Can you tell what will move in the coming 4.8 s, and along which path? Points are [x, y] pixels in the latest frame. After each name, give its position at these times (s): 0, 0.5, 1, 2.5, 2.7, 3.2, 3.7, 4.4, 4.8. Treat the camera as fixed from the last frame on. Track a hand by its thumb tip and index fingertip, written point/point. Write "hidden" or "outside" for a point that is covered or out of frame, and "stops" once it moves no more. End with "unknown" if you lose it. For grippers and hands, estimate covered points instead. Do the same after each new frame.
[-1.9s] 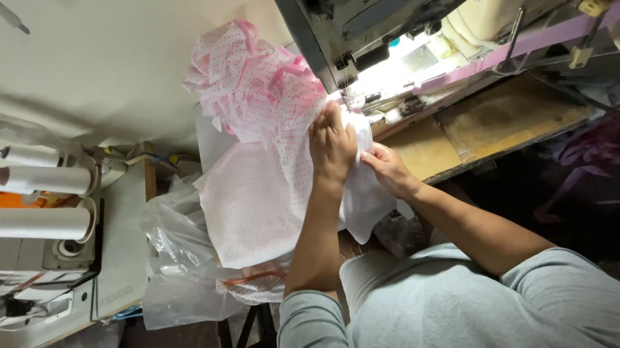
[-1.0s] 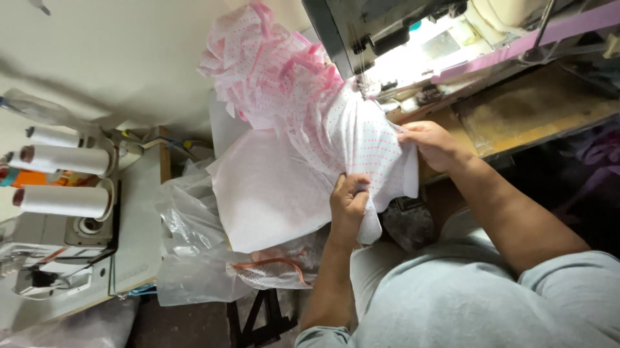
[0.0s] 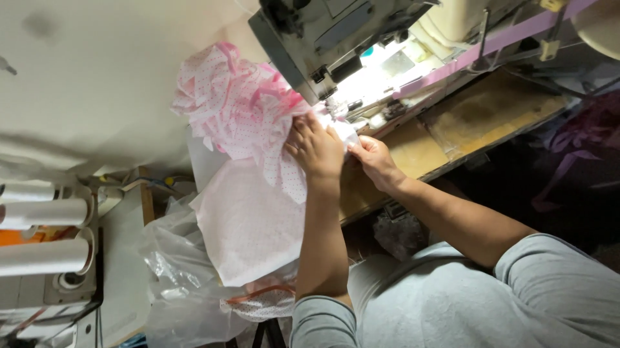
white fabric piece with pink dots: [295, 145] [280, 129] hidden hidden hidden hidden hidden hidden hidden
white fabric piece with pink dots: [252, 220] [252, 220] hidden [246, 224] [239, 221] [318, 264] [339, 211] [332, 207] [349, 200]
left hand: [329, 129]/[309, 114] [290, 145]/[280, 145] [265, 66]/[242, 41] [285, 222]/[278, 217] [255, 239]/[246, 228] [246, 232]/[247, 214] [349, 153]/[354, 135] [348, 141]/[337, 126] [323, 131]/[308, 117]
right hand: [348, 144]/[349, 151] [394, 162]/[391, 166] [404, 165]/[409, 169] [292, 217]/[280, 213] [278, 197]/[263, 196] [366, 161]/[357, 153] [359, 152]/[361, 153] [355, 156]/[351, 155] [366, 164]/[364, 165]

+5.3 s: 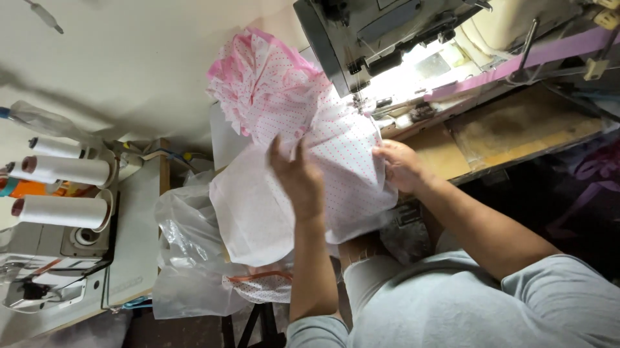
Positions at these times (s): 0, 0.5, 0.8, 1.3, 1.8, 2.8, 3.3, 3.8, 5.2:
white fabric piece with pink dots: [347, 169] [338, 174] [330, 169] [322, 172] [351, 168] [354, 160] [327, 136] [304, 124] hidden
white fabric piece with pink dots: [252, 208] [252, 208] [252, 208] [252, 208] [252, 208] [252, 208] [252, 208] [252, 208] [260, 220]
left hand: [304, 158]/[309, 145] [354, 138]/[347, 118] [349, 111]/[329, 97] [370, 142]/[367, 127] [337, 118]/[329, 107] [329, 182]/[338, 173] [363, 146]/[360, 131] [350, 112]/[333, 99] [255, 231]/[264, 231]
right hand: [372, 151]/[372, 146] [365, 146]/[362, 147] [372, 152]/[368, 157] [368, 157]/[366, 161] [369, 155]/[365, 156] [398, 159]/[396, 159] [369, 156]/[369, 154] [375, 148]/[372, 151] [310, 213]/[305, 205]

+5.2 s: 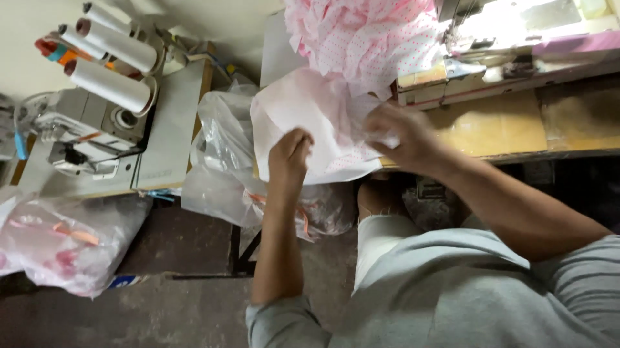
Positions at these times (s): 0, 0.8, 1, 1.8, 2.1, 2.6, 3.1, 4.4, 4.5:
white fabric piece with pink dots: [315, 130] [322, 142] [418, 232] [416, 161] [406, 155] [420, 148] [426, 147] [448, 133] [446, 125]
left hand: [306, 142]/[313, 144] [278, 230]/[273, 229] [320, 297]/[326, 307] [440, 93]/[448, 71] [470, 98]/[458, 69] [457, 72]/[450, 50] [463, 83]/[457, 58] [441, 100]/[454, 87] [428, 128]/[440, 112]
right hand: [369, 138]/[365, 128] [405, 122]/[392, 122] [583, 236]/[562, 257] [452, 112]/[462, 113] [451, 104]/[448, 112] [449, 95]/[448, 93] [449, 88]/[442, 88] [456, 98]/[464, 106] [458, 94]/[463, 103]

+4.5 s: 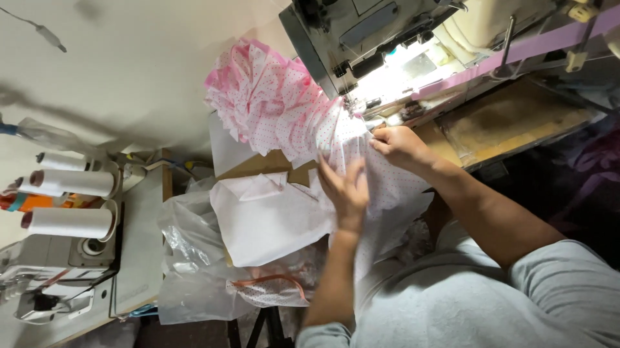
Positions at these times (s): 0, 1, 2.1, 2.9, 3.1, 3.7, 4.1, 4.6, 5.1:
white fabric piece with pink dots: [366, 174] [330, 171] [344, 176] [348, 163] [358, 171] [353, 157] [325, 136] [302, 133] hidden
white fabric piece with pink dots: [266, 217] [266, 217] [266, 217] [266, 217] [266, 217] [266, 217] [266, 217] [266, 217] [254, 218]
left hand: [357, 178]/[360, 163] [352, 137]/[345, 119] [355, 141]/[358, 134] [365, 190]/[365, 181] [368, 217]/[363, 207] [319, 173]/[333, 163] [360, 151]/[360, 133] [346, 114]/[331, 102] [311, 218]/[308, 212]
right hand: [371, 143]/[379, 148] [363, 142]/[361, 147] [355, 162]/[365, 153] [366, 148]/[365, 150] [383, 125]/[376, 145] [386, 150]/[383, 146] [358, 153]/[362, 147] [367, 147]/[366, 149] [372, 158]/[372, 158]

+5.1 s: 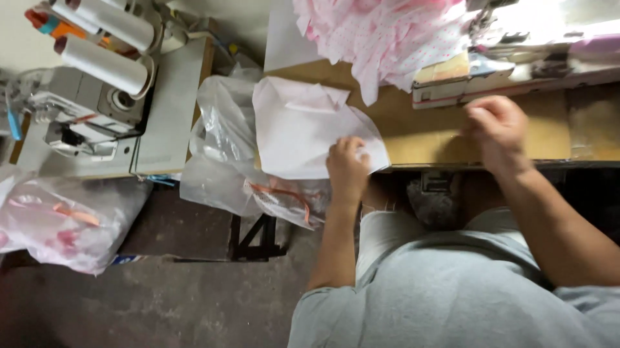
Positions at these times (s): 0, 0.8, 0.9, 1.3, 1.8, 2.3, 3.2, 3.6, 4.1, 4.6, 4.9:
white fabric piece with pink dots: [310, 130] [311, 139] [334, 154] [408, 157] [412, 140] [436, 139] [432, 119] [409, 110] [411, 115] [410, 113] [427, 118]
left hand: [364, 152]/[363, 145] [312, 175]/[306, 161] [288, 181]/[290, 176] [376, 98]/[377, 85] [480, 86]/[484, 59] [470, 82]/[484, 65] [395, 76]/[408, 71] [462, 82]/[469, 60] [448, 34]/[438, 17] [473, 83]/[482, 61] [470, 82]/[482, 69]
right hand: [468, 110]/[467, 110] [344, 145]/[346, 142] [369, 167]/[365, 165] [470, 76]/[466, 85] [463, 98]/[455, 101] [473, 86]/[463, 93] [467, 101]/[468, 98] [459, 91]/[462, 94] [454, 102]/[452, 103] [460, 94]/[458, 100] [456, 96]/[463, 100]

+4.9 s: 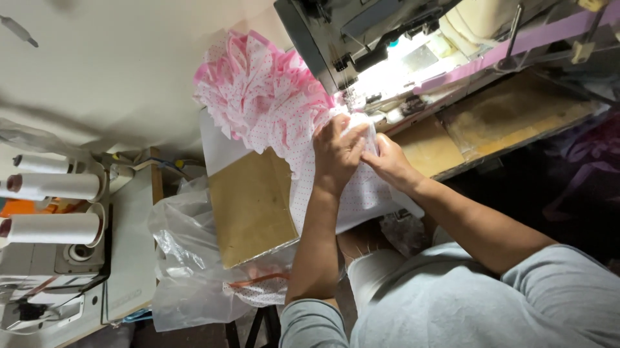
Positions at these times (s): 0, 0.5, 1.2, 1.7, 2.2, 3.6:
white fabric piece with pink dots: [344, 174] [344, 175] [350, 164] [346, 148] [317, 139] [343, 144]
left hand: [362, 137]/[365, 125] [358, 140]/[365, 125] [365, 211]/[368, 194] [310, 143]/[317, 142] [352, 136]/[346, 118] [203, 198]/[191, 171]
right hand: [362, 147]/[369, 148] [361, 160]/[355, 160] [376, 132]/[371, 140] [371, 141]/[373, 137] [359, 143]/[361, 145] [369, 175]/[374, 175]

